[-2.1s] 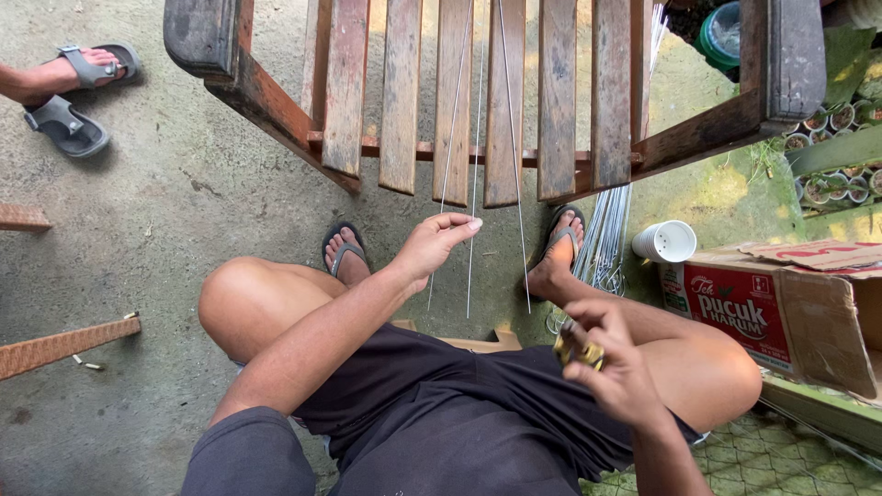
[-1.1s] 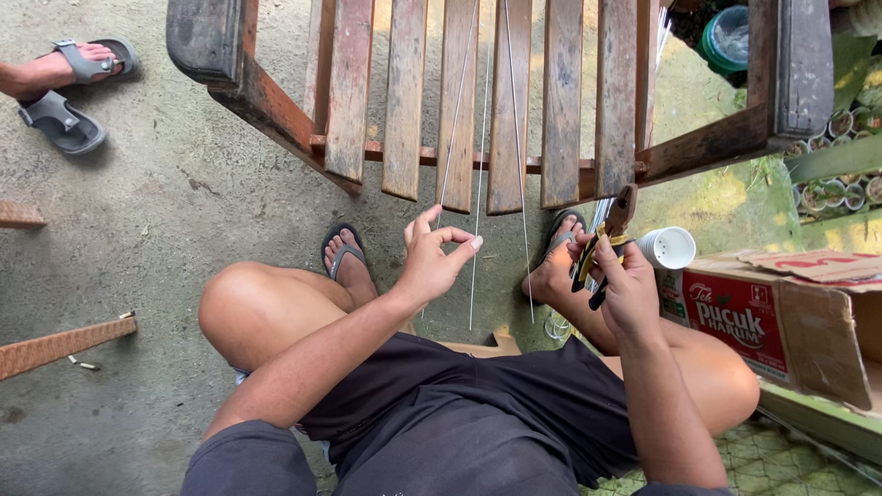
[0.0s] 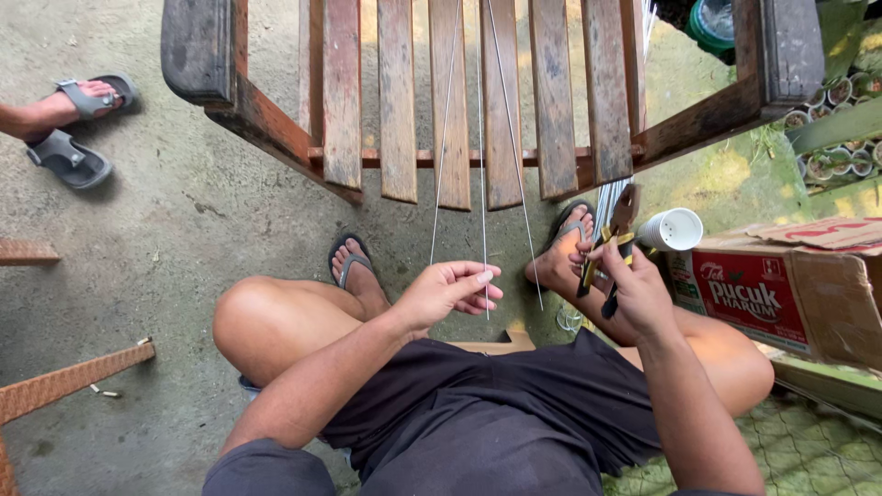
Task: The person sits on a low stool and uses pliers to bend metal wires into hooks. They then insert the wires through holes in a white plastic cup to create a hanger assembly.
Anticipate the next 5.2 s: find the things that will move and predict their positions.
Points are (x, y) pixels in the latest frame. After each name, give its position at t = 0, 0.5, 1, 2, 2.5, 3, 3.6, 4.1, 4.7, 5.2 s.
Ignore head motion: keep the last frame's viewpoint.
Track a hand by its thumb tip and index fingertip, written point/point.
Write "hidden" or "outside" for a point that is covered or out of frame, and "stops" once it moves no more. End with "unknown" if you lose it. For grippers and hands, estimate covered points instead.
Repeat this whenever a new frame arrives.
pliers with yellow and black handles: (615, 242) (562, 310) (535, 327) (529, 326) (531, 326) (529, 324) (528, 326) (531, 325) (531, 322) (529, 334)
three-strand metal wire hanger: (482, 152) (476, 252) (475, 257) (476, 269) (477, 264) (476, 259) (477, 258) (476, 256) (479, 245) (476, 259)
left hand: (484, 273)/(500, 271) (472, 296)/(490, 294) (472, 299)/(487, 294) (474, 299)/(487, 295) (476, 301)/(489, 298) (475, 302)/(486, 298) (476, 303)/(488, 298) (476, 300)/(487, 296) (479, 297)/(490, 294) (476, 300)/(483, 304)
right hand: (611, 245)/(595, 254) (563, 340)/(565, 326) (543, 356)/(537, 334) (538, 357)/(535, 334) (539, 353)/(538, 332) (536, 353)/(535, 332) (536, 352)/(536, 331) (544, 345)/(541, 325) (542, 340)/(545, 314) (530, 353)/(532, 331)

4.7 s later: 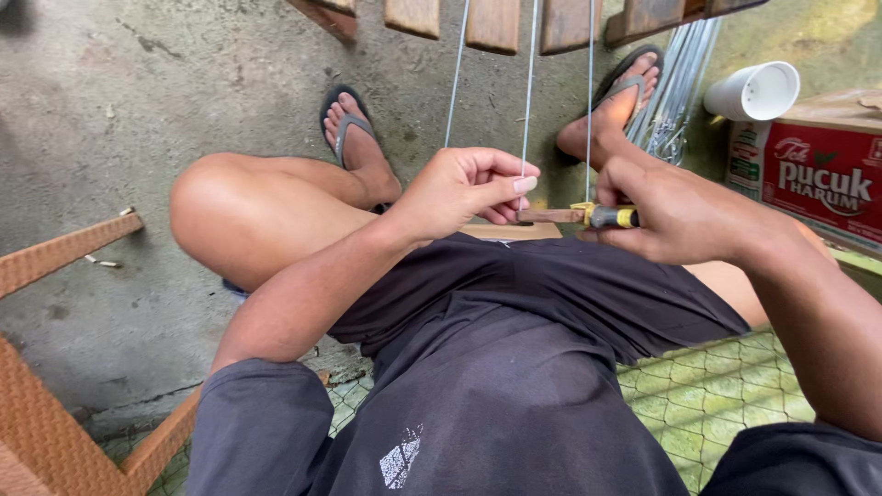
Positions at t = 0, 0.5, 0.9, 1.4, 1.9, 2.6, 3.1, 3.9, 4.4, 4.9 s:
pliers with yellow and black handles: (587, 215) (580, 229) (584, 229) (587, 230) (585, 232) (589, 227) (587, 236) (592, 208) (594, 206) (601, 185)
three-strand metal wire hanger: (528, 105) (522, 127) (523, 137) (527, 136) (524, 145) (529, 117) (530, 116) (542, 11) outside outside
left hand: (523, 180)/(534, 175) (518, 184)/(523, 189) (521, 186)/(526, 193) (525, 188)/(528, 197) (523, 191)/(527, 198) (525, 184)/(529, 192) (523, 190)/(527, 197) (532, 169)/(533, 182) (539, 173)/(538, 184) (547, 158)/(547, 170)
right hand: (599, 238)/(608, 206) (579, 253)/(582, 224) (579, 262)/(591, 228) (585, 264)/(587, 234) (582, 264)/(587, 234) (583, 257)/(603, 235) (578, 266)/(592, 229) (607, 223)/(591, 190) (614, 200)/(602, 173) (622, 162)/(613, 142)

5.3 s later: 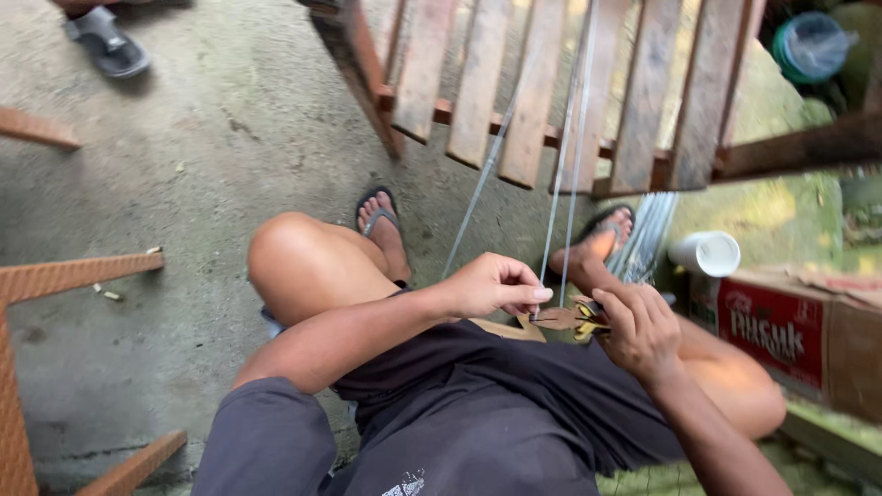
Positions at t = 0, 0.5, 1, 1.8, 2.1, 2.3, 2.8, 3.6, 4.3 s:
pliers with yellow and black handles: (583, 318) (592, 334) (607, 337) (575, 337) (573, 337) (574, 340) (569, 334) (573, 326) (679, 120)
three-strand metal wire hanger: (561, 154) (539, 253) (537, 264) (532, 251) (531, 257) (529, 263) (531, 262) (534, 236) (549, 175)
left hand: (542, 292)/(539, 300) (532, 308)/(530, 314) (534, 297)/(534, 303) stops
right hand: (600, 306)/(601, 288) (600, 335)/(608, 328) (607, 372)/(597, 370) (587, 351)/(598, 375) (584, 348)/(591, 378) (586, 355)/(589, 380) (566, 366)/(577, 368) (577, 357)/(589, 347) (669, 147)/(691, 140)

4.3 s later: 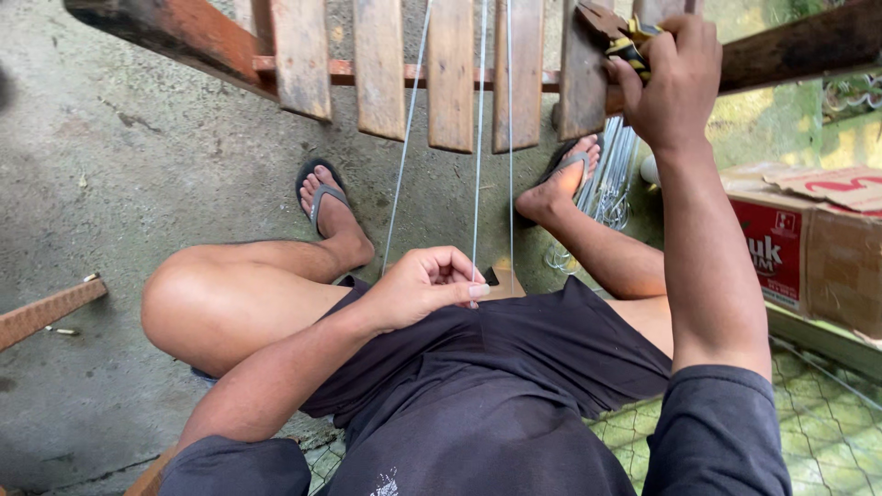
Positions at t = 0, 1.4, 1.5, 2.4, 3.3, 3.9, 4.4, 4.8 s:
three-strand metal wire hanger: (480, 141) (483, 56) (480, 41) (485, 42) (486, 22) (481, 48) (479, 73) (490, 63)
left hand: (477, 289)/(478, 286) (483, 262)/(485, 273) (480, 253)/(484, 262) (429, 203)/(439, 190) (478, 229)/(490, 224) (483, 224)/(496, 218) (487, 258)/(493, 248) (502, 255)/(505, 244)
right hand: (622, 74)/(646, 62) (496, 148)/(475, 197) (502, 143)/(486, 184) (509, 148)/(511, 166) (516, 162)/(520, 162) (516, 174)/(502, 163) (499, 201)/(488, 195) (530, 199)/(533, 182)

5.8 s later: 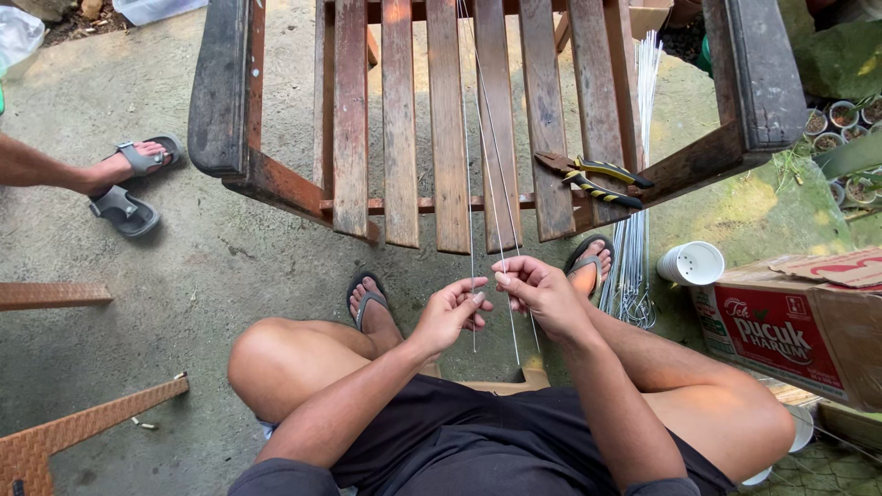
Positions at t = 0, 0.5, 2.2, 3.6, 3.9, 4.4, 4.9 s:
three-strand metal wire hanger: (485, 172) (478, 175) (467, 170) (481, 186) (468, 191) (461, 197) (460, 209)
left hand: (483, 292)/(490, 277) (453, 275)/(460, 257) (280, 1)/outside (443, 284)/(453, 273) (426, 283)/(434, 273) (434, 286)/(441, 276) (449, 286)/(460, 278)
right hand: (503, 276)/(496, 269) (493, 269)/(486, 264) (474, 277)/(469, 271) (489, 291)/(481, 283) (470, 294)/(465, 289) (462, 296)/(458, 291) (462, 300)/(455, 294)

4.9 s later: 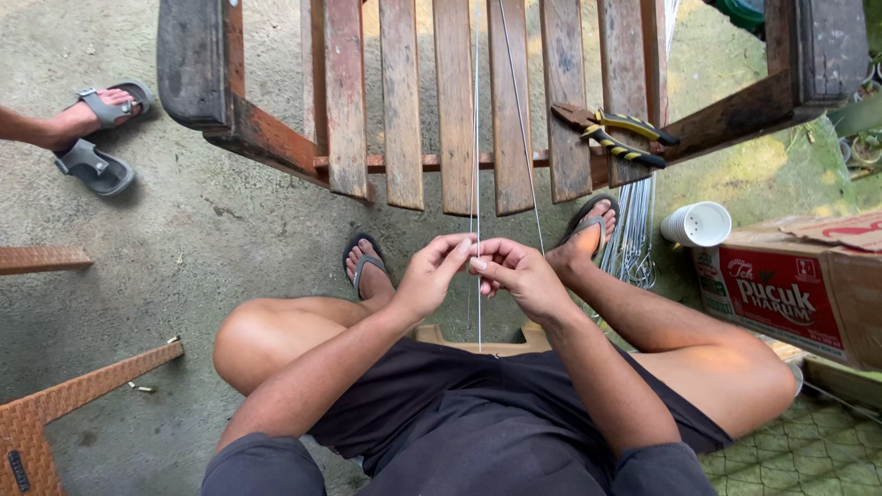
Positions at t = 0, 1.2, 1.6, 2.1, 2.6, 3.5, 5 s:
pliers with yellow and black handles: (601, 128) (601, 128) (601, 128) (599, 133) (627, 236) (556, 397) (553, 394)
three-strand metal wire hanger: (477, 163) (488, 199) (484, 218) (485, 229) (487, 277) (492, 313) (493, 305)
left hand: (464, 246)/(474, 238) (493, 276)/(503, 252) (489, 297)/(499, 272) (487, 310)/(502, 293) (490, 332)/(508, 320) (495, 366)/(505, 381) (496, 367)/(505, 379)
right hand: (479, 260)/(471, 254) (499, 289)/(495, 278) (529, 266)/(531, 254) (603, 157)/(616, 119) (618, 264)/(625, 254) (584, 421)/(564, 397) (563, 416)/(561, 372)

